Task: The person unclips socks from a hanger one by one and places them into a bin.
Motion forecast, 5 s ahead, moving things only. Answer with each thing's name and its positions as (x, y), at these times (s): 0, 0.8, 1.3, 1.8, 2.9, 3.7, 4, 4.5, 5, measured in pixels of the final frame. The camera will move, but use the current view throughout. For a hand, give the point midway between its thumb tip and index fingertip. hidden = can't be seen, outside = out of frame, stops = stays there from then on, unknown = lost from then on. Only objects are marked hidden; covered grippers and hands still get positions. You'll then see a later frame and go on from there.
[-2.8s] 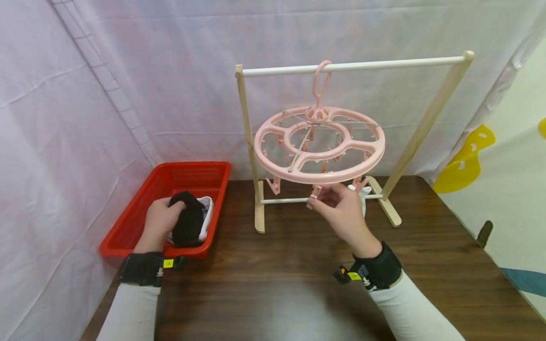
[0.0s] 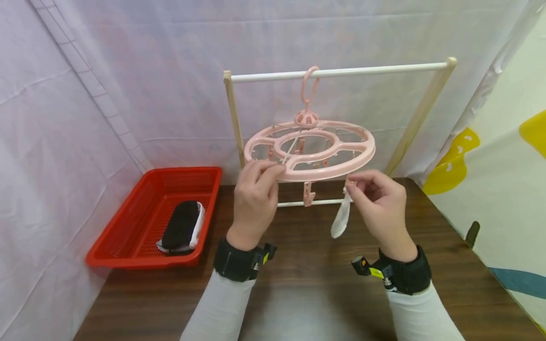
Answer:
white sock: (341, 218) (341, 218) (341, 218) (341, 218) (341, 218) (341, 218) (341, 218) (301, 230) (308, 231)
left hand: (277, 170) (274, 174) (285, 176) (289, 180) (267, 171) (253, 168) (260, 182) (295, 211) (302, 218)
right hand: (346, 181) (356, 167) (338, 176) (326, 181) (348, 170) (345, 171) (346, 171) (345, 172) (345, 177)

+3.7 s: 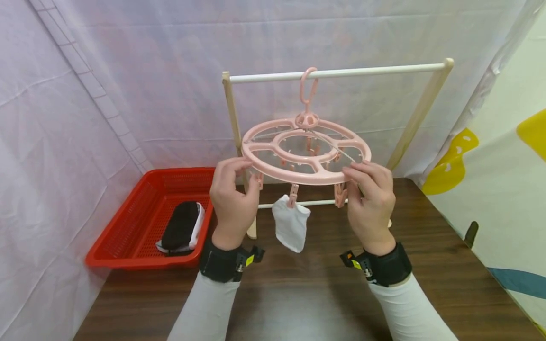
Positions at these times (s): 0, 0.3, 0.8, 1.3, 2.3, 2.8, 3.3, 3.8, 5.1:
white sock: (291, 224) (291, 224) (299, 230) (306, 230) (308, 238) (307, 237) (306, 236) (307, 237) (228, 216)
left hand: (251, 168) (259, 182) (294, 211) (300, 218) (304, 226) (304, 226) (304, 224) (303, 224) (224, 204)
right hand: (343, 171) (344, 171) (343, 172) (343, 177) (301, 209) (300, 200) (299, 200) (301, 200) (308, 189)

